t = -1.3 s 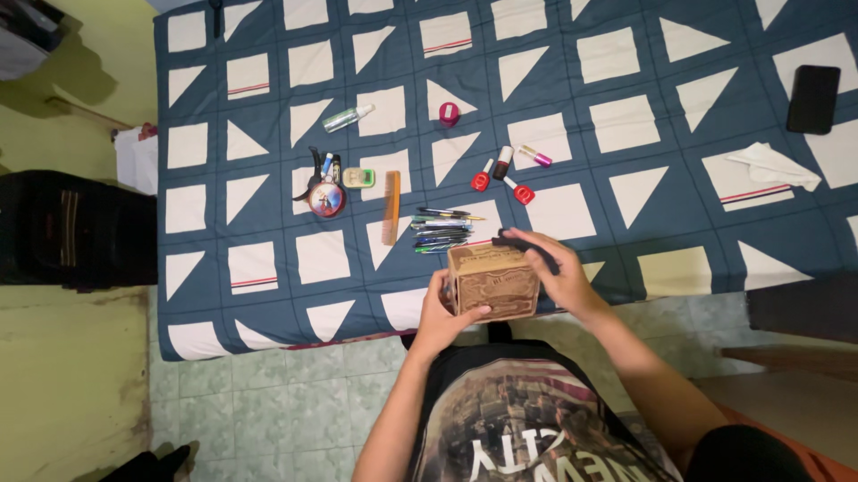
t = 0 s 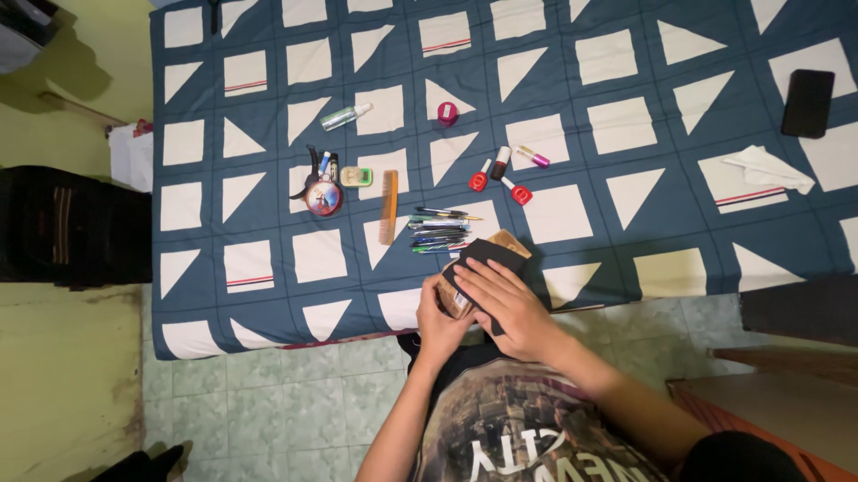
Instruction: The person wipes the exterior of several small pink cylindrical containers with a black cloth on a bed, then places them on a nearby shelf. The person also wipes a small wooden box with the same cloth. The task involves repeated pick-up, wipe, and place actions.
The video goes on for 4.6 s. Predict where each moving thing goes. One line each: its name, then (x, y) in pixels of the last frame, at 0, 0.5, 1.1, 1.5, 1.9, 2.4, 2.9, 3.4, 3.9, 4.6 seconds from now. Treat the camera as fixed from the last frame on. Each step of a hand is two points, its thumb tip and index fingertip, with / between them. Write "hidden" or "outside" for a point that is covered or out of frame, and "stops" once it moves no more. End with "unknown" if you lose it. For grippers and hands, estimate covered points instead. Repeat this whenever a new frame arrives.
small carved wooden box: (479, 272) (470, 277) (470, 270) (467, 268) (466, 272) (473, 266) (466, 267) (470, 266) (476, 272) (465, 288)
black cloth: (492, 264) (496, 250) (484, 272) (494, 266) (492, 252) (487, 276) (482, 264) (522, 261) (497, 265) (489, 264)
left hand: (482, 305)/(448, 275) (475, 296)/(422, 254) (464, 295)/(427, 254) (469, 307)/(431, 257) (474, 294)/(431, 264) (438, 277)/(440, 271) (441, 280)/(441, 280) (442, 277)/(459, 276) (443, 278)/(472, 282) (434, 287)/(468, 295)
right hand: (478, 310)/(459, 275) (514, 253)/(489, 241) (474, 321)/(454, 288) (467, 316)/(450, 281) (503, 267)/(490, 238) (475, 327)/(455, 295) (470, 316)/(449, 277) (530, 288)/(521, 273) (493, 312)/(473, 278) (507, 287)/(491, 260)

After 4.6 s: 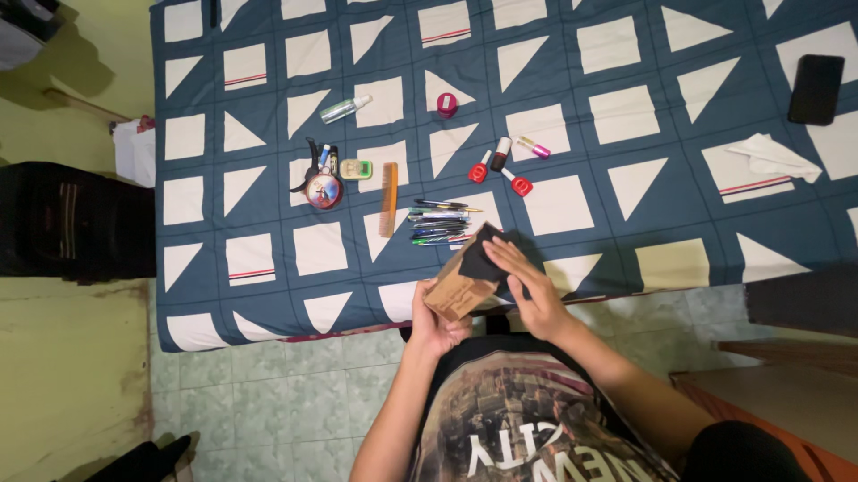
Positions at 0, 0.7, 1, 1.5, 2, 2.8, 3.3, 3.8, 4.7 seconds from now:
small carved wooden box: (464, 280) (468, 285) (462, 283) (471, 277) (450, 296) (344, 458) outside outside outside
black cloth: (487, 256) (499, 250) (524, 264) (535, 247) (535, 247) (535, 247) hidden hidden hidden
left hand: (433, 280)/(466, 287) (430, 286)/(463, 297) (427, 289)/(444, 289) (446, 289)/(428, 265) (429, 317)/(404, 291) outside outside outside outside
right hand: (505, 278)/(488, 251) (516, 262)/(507, 238) (533, 242)/(533, 240) (518, 253)/(506, 249) (474, 288)/(468, 269) (355, 430)/(355, 421) outside outside outside

